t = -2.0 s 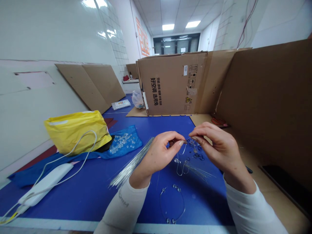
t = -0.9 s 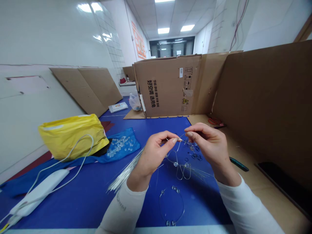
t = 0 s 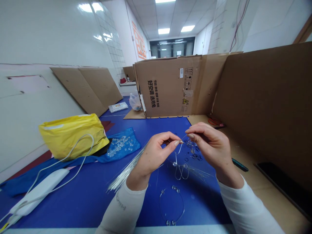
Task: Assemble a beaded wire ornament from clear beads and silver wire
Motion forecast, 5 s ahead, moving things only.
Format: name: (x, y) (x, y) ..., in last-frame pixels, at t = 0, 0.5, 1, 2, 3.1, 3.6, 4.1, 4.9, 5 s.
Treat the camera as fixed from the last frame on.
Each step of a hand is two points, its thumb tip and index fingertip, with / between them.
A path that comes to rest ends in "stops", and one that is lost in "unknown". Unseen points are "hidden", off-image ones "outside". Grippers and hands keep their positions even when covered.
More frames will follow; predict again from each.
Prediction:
bent silver wire with clear beads: (179, 159) (178, 158) (177, 157) (171, 149) (168, 145) (167, 147) (169, 150) (171, 155) (171, 155)
green-handled needle-nose pliers: (238, 164) (238, 164) (238, 164) (220, 158) (230, 149) (204, 153) (204, 152) (205, 155) (205, 155)
left hand: (179, 141)/(182, 144) (179, 140)/(181, 143) (179, 141)/(181, 144) (166, 132)/(170, 135) (161, 130)/(164, 134) (163, 134)/(168, 138) (169, 137)/(172, 143) (170, 139)/(173, 143) (170, 139)/(173, 143)
right hand: (189, 134)/(186, 135) (189, 134)/(186, 134) (186, 135)/(186, 141) (218, 155)/(219, 147) (228, 153)/(227, 151) (205, 165)/(202, 148) (205, 162)/(201, 146) (205, 166)/(202, 151) (205, 167)/(202, 151)

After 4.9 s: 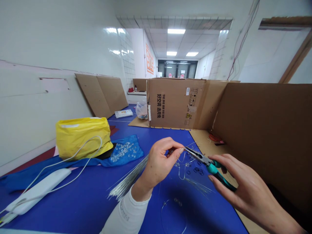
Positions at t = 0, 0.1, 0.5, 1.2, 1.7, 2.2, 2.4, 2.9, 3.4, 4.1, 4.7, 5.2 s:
bent silver wire with clear beads: (183, 162) (183, 162) (183, 162) (183, 163) (180, 161) (180, 160) (179, 159) (185, 164) (191, 168) (186, 159) (186, 160) (187, 162)
green-handled needle-nose pliers: (211, 166) (210, 166) (210, 166) (211, 167) (217, 168) (211, 157) (206, 147) (194, 150) (204, 143) (206, 140) (199, 144) (199, 145)
left hand: (182, 147)/(184, 151) (182, 148)/(184, 151) (182, 147)/(183, 152) (182, 146)/(184, 151) (178, 142)/(180, 144) (179, 140)/(178, 141) (179, 140)/(178, 142) (186, 144)/(185, 145) (191, 152)/(194, 154) (184, 141)/(182, 143) (183, 141)/(183, 142) (181, 144)/(182, 145)
right hand: (212, 175)/(209, 161) (212, 176)/(209, 162) (210, 177)/(208, 162) (211, 179)/(207, 161) (216, 179)/(211, 161) (209, 164)/(205, 153) (204, 154)/(202, 145) (192, 155)/(193, 144) (199, 150)/(200, 140) (201, 147)/(200, 141) (194, 151)/(193, 143) (195, 151)/(193, 144)

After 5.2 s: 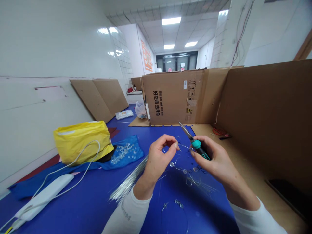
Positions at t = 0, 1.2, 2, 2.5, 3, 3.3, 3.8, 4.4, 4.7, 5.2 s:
bent silver wire with clear beads: (183, 164) (183, 165) (179, 163) (174, 162) stops
green-handled needle-nose pliers: (196, 143) (195, 144) (206, 144) (206, 156) (201, 158) (200, 157) stops
left hand: (176, 144)/(177, 145) (177, 141)/(176, 146) (173, 139)/(174, 144) (170, 138)/(171, 143) (169, 138)/(171, 146) stops
right hand: (191, 151)/(190, 142) (193, 152)/(190, 143) (201, 152)/(201, 143) (204, 167)/(202, 154) (200, 168)/(198, 154) (199, 168)/(198, 155) stops

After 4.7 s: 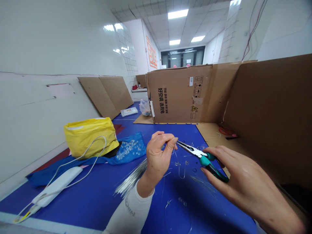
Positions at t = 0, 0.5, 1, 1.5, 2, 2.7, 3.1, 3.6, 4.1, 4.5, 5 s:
bent silver wire with clear beads: (177, 159) (177, 159) (175, 164) (175, 165) (174, 165) (175, 164) (174, 164) (176, 162) (178, 162) (180, 160) (180, 153)
green-handled needle-nose pliers: (204, 157) (204, 157) (209, 160) (206, 161) (205, 160) (204, 160) (204, 159) (209, 150) (209, 151) (212, 152) (211, 150)
right hand: (205, 167)/(202, 155) (204, 167)/(202, 155) (208, 170)/(206, 155) (207, 172)/(205, 158) (207, 171)/(204, 159) (204, 169)/(204, 159) (203, 167)/(202, 156) (204, 159)/(203, 148) (205, 160)/(204, 148) (208, 160)/(205, 148) (208, 159)/(206, 148)

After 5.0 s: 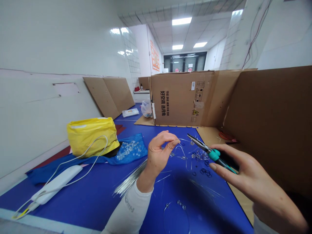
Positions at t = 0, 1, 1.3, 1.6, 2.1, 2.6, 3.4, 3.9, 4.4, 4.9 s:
bent silver wire with clear beads: (182, 155) (185, 160) (184, 166) (186, 168) (186, 168) (180, 169) (178, 170) (179, 169) (178, 169) (180, 164)
green-handled needle-nose pliers: (212, 153) (216, 153) (209, 153) (201, 154) (204, 154) (212, 165) (209, 167) (208, 167) (209, 167) (209, 164)
left hand: (180, 140)/(179, 144) (185, 146)/(186, 150) (189, 146)/(188, 150) (188, 145)/(189, 149) (186, 144)/(184, 146) (179, 142)/(179, 144) (180, 145)/(180, 148) (180, 144)/(178, 146) (179, 142)/(177, 146) (179, 139)/(177, 143)
right hand: (209, 162)/(207, 151) (211, 162)/(210, 150) (205, 162)/(202, 153) (197, 163)/(194, 155) (202, 162)/(196, 154) (211, 174)/(207, 162) (209, 175)/(205, 164) (207, 176)/(206, 164) (207, 177)/(205, 163) (207, 175)/(206, 160)

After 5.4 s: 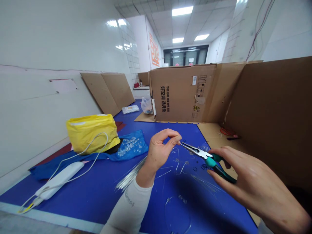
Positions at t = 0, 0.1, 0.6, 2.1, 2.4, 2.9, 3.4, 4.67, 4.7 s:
bent silver wire with clear beads: (180, 158) (180, 158) (179, 157) (178, 157) (178, 158) (186, 165) (191, 167) (200, 159) (199, 158)
green-handled needle-nose pliers: (210, 159) (210, 158) (209, 158) (223, 146) (224, 152) (226, 166) (226, 166) hidden hidden
left hand: (182, 136)/(181, 141) (182, 136)/(181, 141) (181, 136)/(181, 141) (179, 135)/(179, 138) (181, 137)/(180, 140) (189, 142)/(187, 145) (194, 141)/(191, 145) (190, 144)/(190, 144) (190, 144)/(189, 144)
right hand: (209, 168)/(208, 155) (209, 168)/(208, 155) (208, 168)/(207, 156) (217, 149)/(224, 151) (220, 154)/(228, 158) (201, 141)/(200, 144) (191, 146)/(194, 151) (203, 136)/(205, 138) (203, 136)/(205, 138)

